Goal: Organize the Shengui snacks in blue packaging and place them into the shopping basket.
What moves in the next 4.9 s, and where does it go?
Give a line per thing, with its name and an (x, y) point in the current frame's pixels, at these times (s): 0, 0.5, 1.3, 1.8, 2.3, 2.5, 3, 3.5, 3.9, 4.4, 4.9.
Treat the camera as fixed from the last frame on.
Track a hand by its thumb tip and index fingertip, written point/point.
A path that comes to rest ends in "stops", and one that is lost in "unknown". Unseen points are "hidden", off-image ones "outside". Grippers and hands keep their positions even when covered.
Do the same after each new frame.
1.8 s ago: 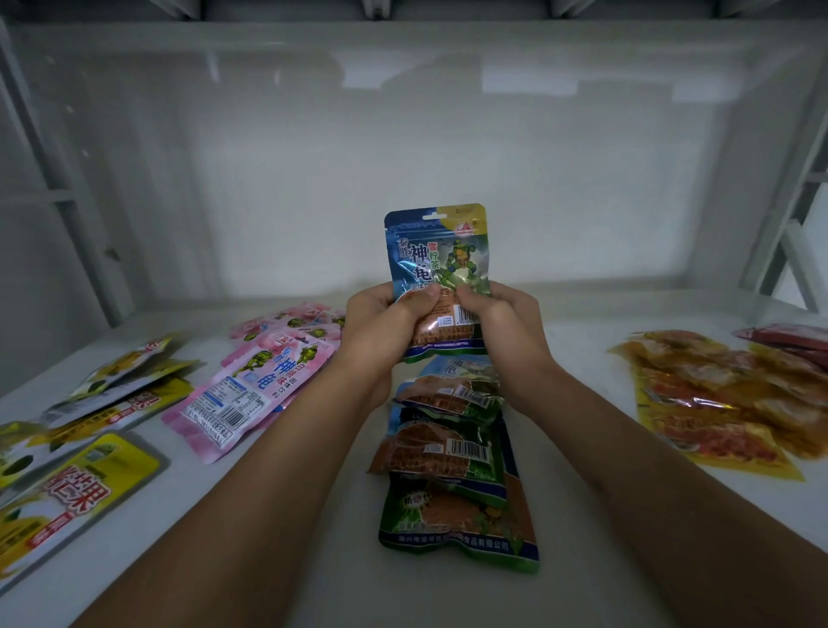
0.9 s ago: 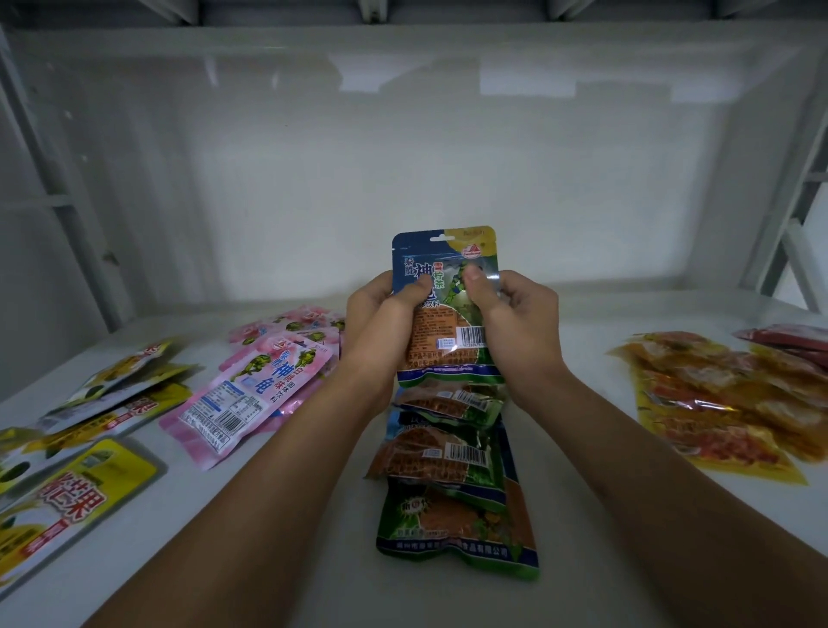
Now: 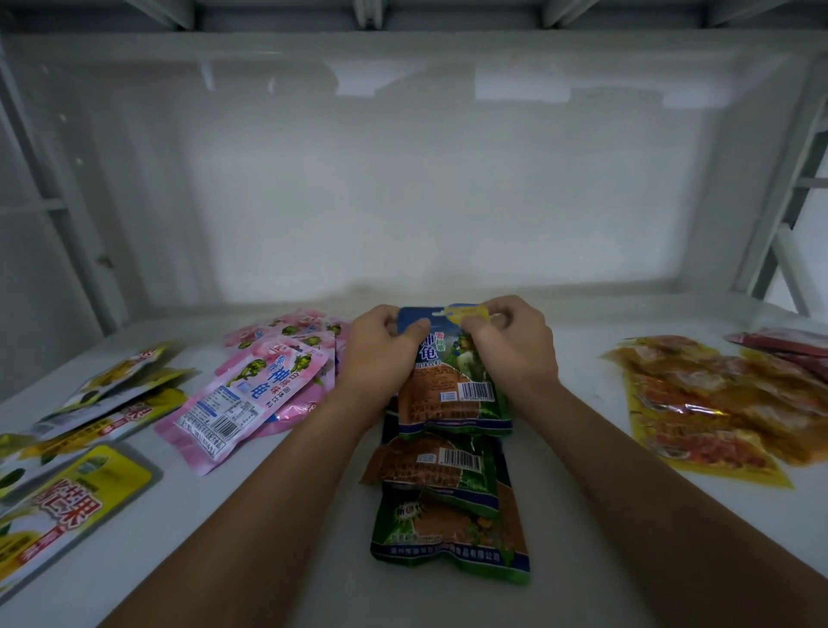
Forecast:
blue Shengui snack packet: (450, 369) (459, 384) (444, 398) stops
blue Shengui snack packet: hidden (474, 324) (477, 299) (447, 250) (412, 288) (420, 284) (426, 274) (423, 274) (423, 281) (429, 279) (430, 287)
left hand: (424, 317)/(418, 329) (428, 334)/(421, 342) (454, 331)/(440, 339) (405, 310)/(401, 305) (409, 302)/(412, 306) (415, 307)/(423, 324) (416, 307)/(426, 309) (420, 320)/(423, 307) (421, 342)/(422, 308) (422, 334)/(423, 301) (422, 328)/(429, 312)
right hand: (463, 316)/(473, 314) (501, 332)/(516, 342) (504, 307)/(509, 305) (461, 281)/(465, 290) (432, 310)/(440, 330) (444, 302)/(458, 331) (442, 300)/(438, 310) (432, 314)/(431, 300) (433, 323)/(434, 309) (439, 312)/(442, 307) (441, 313)/(448, 320)

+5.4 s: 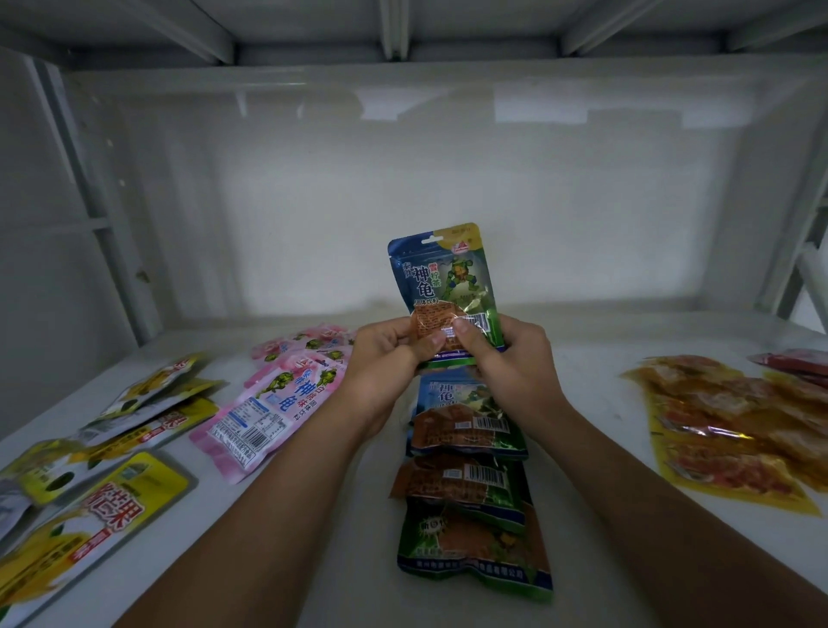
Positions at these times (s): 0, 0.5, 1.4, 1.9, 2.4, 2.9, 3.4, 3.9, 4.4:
blue Shengui snack packet: (445, 294) (446, 302) (445, 311) (452, 330) (455, 341) (461, 360) (460, 364) (447, 337) (452, 324)
left hand: (442, 338)/(448, 323) (436, 326)/(447, 328) (443, 327)/(446, 332) (444, 324)/(449, 333) (448, 323)/(450, 337) (440, 314)/(449, 324) (426, 296)/(446, 312) (435, 308)/(431, 319) (444, 332)/(426, 318)
right hand: (460, 320)/(455, 334) (462, 325)/(461, 334) (467, 310)/(461, 335) (467, 309)/(459, 320) (470, 306)/(458, 314) (472, 307)/(460, 311) (483, 299)/(464, 301) (459, 319)/(454, 339) (461, 316)/(459, 338)

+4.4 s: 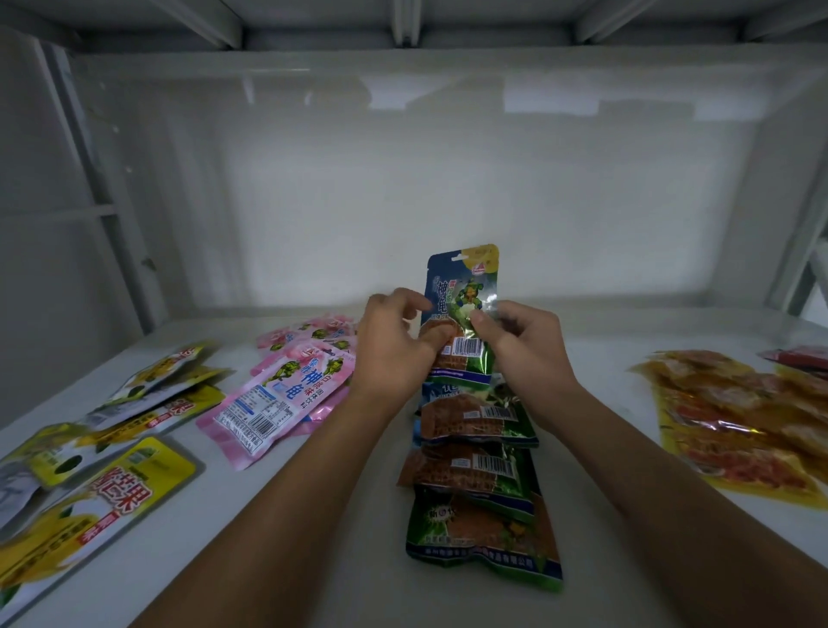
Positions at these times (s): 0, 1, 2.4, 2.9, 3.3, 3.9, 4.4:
blue Shengui snack packet: (461, 315) (457, 299) (465, 286) (454, 273) (460, 280) (465, 292) (467, 288)
left hand: (452, 323)/(434, 308) (447, 315)/(454, 322) (445, 315)/(456, 315) (447, 315)/(452, 309) (448, 319)/(456, 313) stops
right hand: (470, 307)/(467, 329) (471, 311)/(477, 329) (480, 307)/(477, 335) (462, 318)/(467, 335) (467, 322)/(467, 309) (485, 295)/(476, 322) (475, 306)/(468, 314)

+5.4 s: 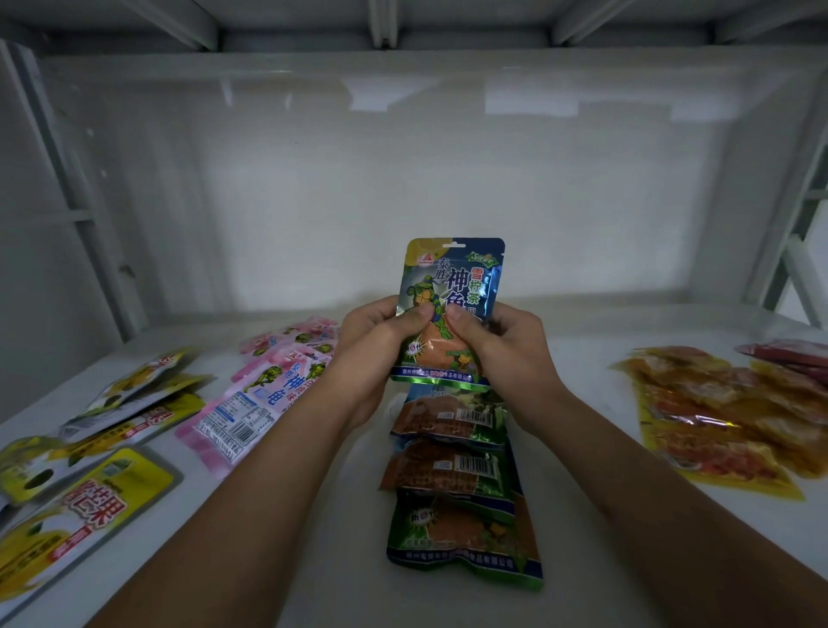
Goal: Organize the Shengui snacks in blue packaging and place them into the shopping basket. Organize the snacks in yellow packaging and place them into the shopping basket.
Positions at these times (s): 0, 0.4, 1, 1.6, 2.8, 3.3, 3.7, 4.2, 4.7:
blue Shengui snack packet: (448, 312) (449, 327) (446, 341) (446, 358) (443, 309) (441, 342) (440, 364) stops
left hand: (430, 313)/(438, 310) (430, 313)/(441, 315) (422, 294)/(435, 309) (426, 305)/(437, 302) (431, 323)/(439, 331) (444, 343)/(414, 343) (436, 339)/(432, 329) (601, 384)/(612, 392) (722, 442)/(649, 418)
right hand: (452, 310)/(446, 311) (457, 307)/(450, 316) (458, 306)/(448, 325) (469, 320)/(459, 307) (451, 309)/(451, 338) (453, 331)/(470, 345) (498, 338)/(495, 336) (646, 416)/(625, 407) (788, 455)/(809, 450)

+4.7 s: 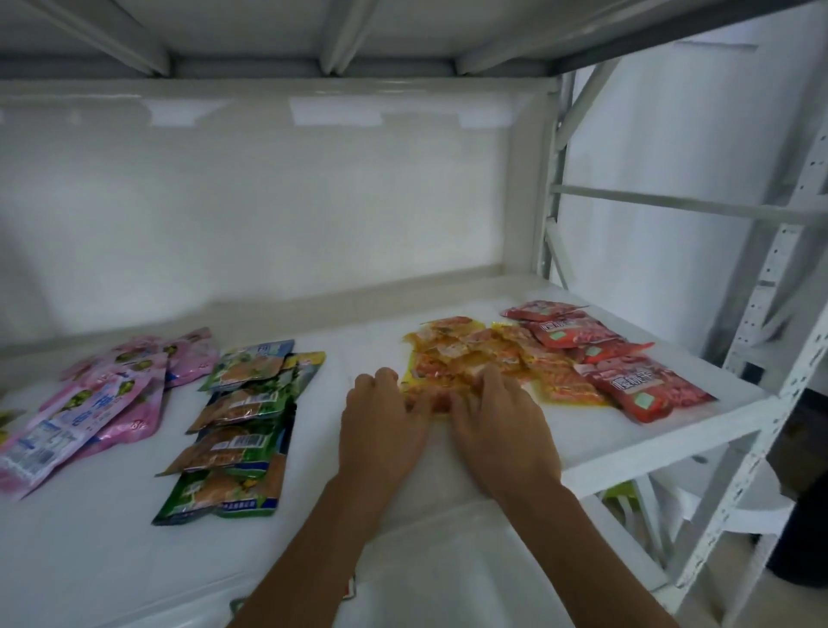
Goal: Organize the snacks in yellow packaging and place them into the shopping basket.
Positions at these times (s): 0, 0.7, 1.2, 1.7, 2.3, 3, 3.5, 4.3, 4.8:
strip of yellow snack packets: (433, 375) (419, 383) (396, 384) (388, 381) (398, 378) (395, 413) (397, 411) stops
left hand: (431, 388)/(398, 379) (423, 415)/(389, 393) (398, 405)/(392, 423) (396, 408)/(393, 408) (398, 395)/(395, 394) (370, 396)/(377, 396) (376, 406)/(384, 401) (371, 374)/(381, 381) (378, 358)/(374, 400)
right hand: (455, 390)/(474, 384) (434, 399)/(456, 404) (436, 388)/(445, 404) (420, 387)/(426, 409) (420, 366)/(419, 409) (403, 394)/(399, 401) (403, 385)/(408, 414) (387, 360)/(394, 390) (391, 362)/(394, 391)

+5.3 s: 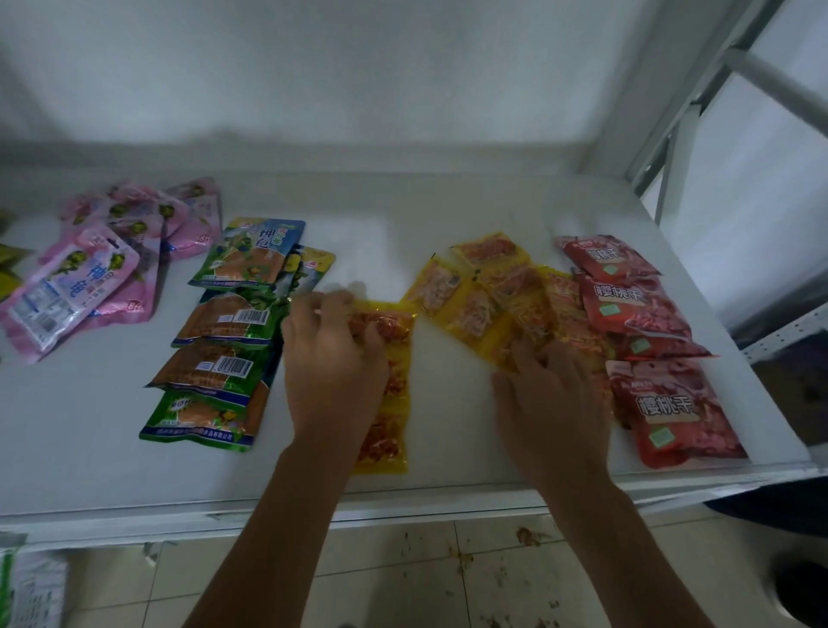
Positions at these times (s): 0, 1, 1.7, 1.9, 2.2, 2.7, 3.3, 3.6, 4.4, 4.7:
strip of yellow snack packets: (386, 385) (343, 342) stops
strip of yellow snack packets: (474, 315) (459, 319) (443, 316) (446, 318) (452, 319) (450, 316) (451, 334) (452, 329) (441, 340) (452, 347)
left hand: (367, 326)/(352, 302) (444, 341)/(415, 298) (424, 334)/(424, 343) (436, 338)/(430, 328) (437, 359)/(417, 364) (439, 358)/(431, 348) (437, 328)/(416, 365) (420, 317)/(429, 318) (429, 312)/(391, 325) (447, 329)/(431, 344)
right hand: (505, 377)/(518, 358) (468, 330)/(499, 293) (470, 333)/(480, 367) (472, 337)/(470, 343) (476, 332)/(477, 341) (464, 355)/(473, 376) (474, 328)/(466, 332) (475, 278)/(465, 306) (450, 309)/(445, 322) (473, 266)/(462, 289)

